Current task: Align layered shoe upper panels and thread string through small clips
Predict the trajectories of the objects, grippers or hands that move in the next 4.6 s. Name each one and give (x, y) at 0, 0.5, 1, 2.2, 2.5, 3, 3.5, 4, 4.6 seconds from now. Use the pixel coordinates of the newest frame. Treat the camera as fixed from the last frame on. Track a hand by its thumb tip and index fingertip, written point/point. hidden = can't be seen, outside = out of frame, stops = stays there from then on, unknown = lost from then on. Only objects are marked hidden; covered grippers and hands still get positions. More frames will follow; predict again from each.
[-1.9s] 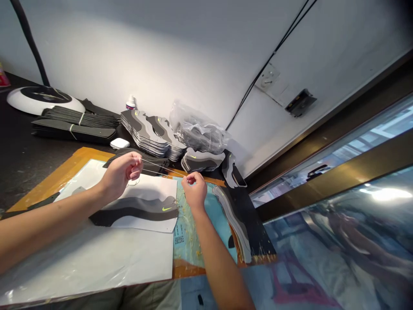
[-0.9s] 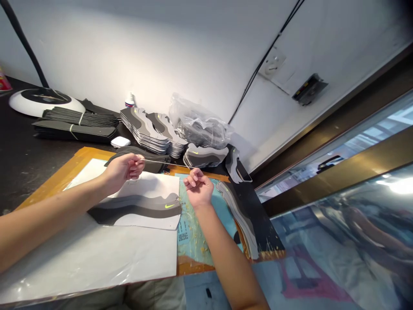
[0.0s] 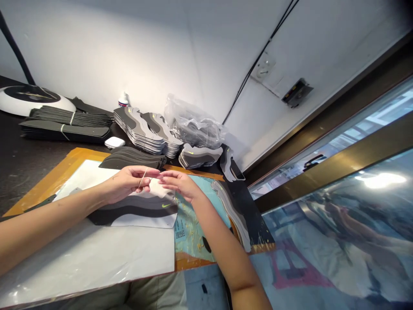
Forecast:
thin white string: (143, 179) (148, 168) (144, 167) (145, 168) (163, 184) (152, 183) (148, 177) (147, 179) (144, 181)
left hand: (154, 181)/(157, 175) (154, 180)/(155, 164) (155, 174)/(151, 159) (157, 177)/(155, 148) (161, 203)/(169, 207) (163, 190)/(163, 158) (160, 180)/(161, 174) (158, 187)/(157, 152) (157, 193)/(166, 165)
right hand: (159, 178)/(159, 176) (160, 173)/(160, 174) (164, 169)/(162, 171) (167, 160)/(167, 163) (164, 161)/(171, 163) (168, 161)/(174, 166) (161, 163)/(170, 168) (153, 175)/(154, 180) (144, 177)/(147, 176)

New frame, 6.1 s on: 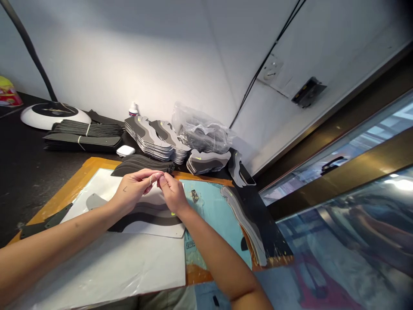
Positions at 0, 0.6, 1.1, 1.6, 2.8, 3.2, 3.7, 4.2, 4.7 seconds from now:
thin white string: (154, 178) (158, 186) (159, 179) (154, 176) (158, 188) (165, 203) (150, 177) (160, 192) (166, 199)
small metal clip: (161, 174) (163, 175) (182, 167) (163, 177) hidden (163, 178) (164, 176) (166, 174) (168, 173)
left hand: (161, 174)/(161, 175) (168, 187)/(160, 169) (141, 166)/(152, 169) (162, 195)/(169, 161) (165, 202)/(173, 168) (169, 219)/(174, 221) (149, 159)/(155, 155) (168, 210)/(178, 174) (165, 214)/(175, 218)
right hand: (160, 177)/(161, 187) (162, 177)/(162, 188) (181, 165)/(179, 177) (160, 182)/(163, 192) (162, 187)/(160, 192) (163, 179)/(168, 190) (165, 175)/(167, 186) (167, 185)/(165, 184) (167, 175)/(168, 185)

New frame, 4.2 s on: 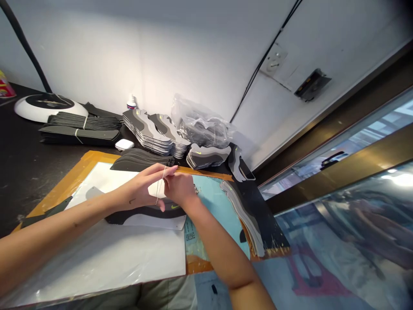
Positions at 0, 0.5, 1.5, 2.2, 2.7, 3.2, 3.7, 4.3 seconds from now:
thin white string: (159, 185) (166, 192) (162, 185) (160, 172) (159, 173) (162, 182) (160, 166) (160, 184)
small metal clip: (166, 168) (167, 167) hidden (176, 163) (172, 165) (169, 167) (176, 163) hidden
left hand: (167, 203)/(178, 167) (165, 207)/(175, 211) (168, 188)/(180, 176) (158, 167)/(160, 157) (168, 188)/(172, 160) (167, 196)/(166, 198) (153, 159)/(160, 156) (166, 191)/(175, 179)
right hand: (166, 179)/(164, 178) (166, 169)/(168, 179) (163, 183)/(162, 182) (172, 160)/(172, 172) (160, 183)/(161, 181) (167, 169)/(169, 177) (174, 159)/(172, 171) (162, 180)/(162, 181)

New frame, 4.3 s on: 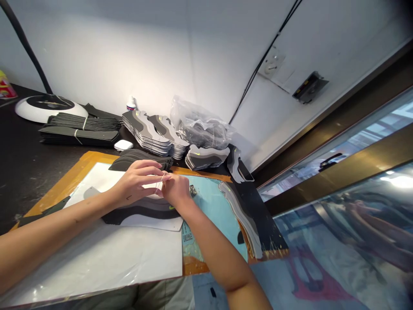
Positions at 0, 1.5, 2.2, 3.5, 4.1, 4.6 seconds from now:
thin white string: (159, 184) (162, 186) (157, 180) (159, 184) (158, 169) (156, 179)
left hand: (164, 191)/(173, 180) (164, 188)/(173, 181) (158, 190)/(164, 190) (163, 187)/(167, 184) (153, 162)/(163, 163) (161, 185)/(166, 177)
right hand: (161, 181)/(160, 181) (161, 182)/(161, 180) (162, 169)/(167, 179) (157, 182)/(161, 187) (170, 163)/(169, 177) (158, 186)/(157, 187)

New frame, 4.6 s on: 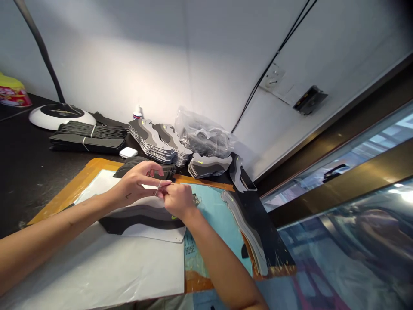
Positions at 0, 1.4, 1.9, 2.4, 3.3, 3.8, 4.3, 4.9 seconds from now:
left hand: (164, 194)/(169, 186) (163, 181)/(150, 203) (162, 197)/(155, 200) (166, 192)/(158, 196) (162, 190)/(165, 185) (161, 179)/(169, 172) (164, 188)/(168, 186) (163, 179)/(160, 183)
right hand: (161, 194)/(159, 195) (161, 194)/(157, 195) (161, 192)/(164, 195) (168, 178)/(170, 189) (163, 175)/(165, 184) (170, 181)/(163, 186) unknown

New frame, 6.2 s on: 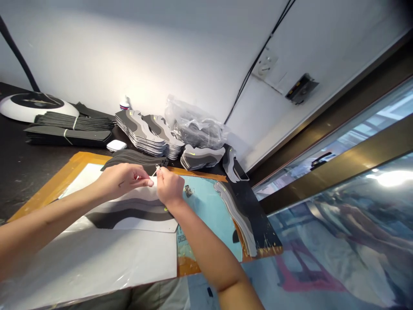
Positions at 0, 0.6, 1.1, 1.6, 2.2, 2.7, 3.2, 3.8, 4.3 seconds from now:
small metal clip: (158, 167) (160, 167) (159, 175) (158, 176) hidden hidden (154, 170) (162, 168) (154, 179)
left hand: (155, 184)/(148, 187) (157, 176)/(144, 188) (152, 169)/(152, 179) (156, 177)/(156, 180) (151, 173)/(149, 174) (153, 173)/(149, 174) (155, 178)/(149, 179) (159, 174)/(150, 189) (155, 171)/(155, 187)
right hand: (156, 172)/(157, 179) (160, 167)/(159, 179) (159, 174)/(153, 180) (160, 175)/(156, 180) (150, 176)/(149, 185) (149, 180)/(153, 182) (154, 173)/(156, 180) (165, 170)/(156, 180) (157, 178)/(156, 179)

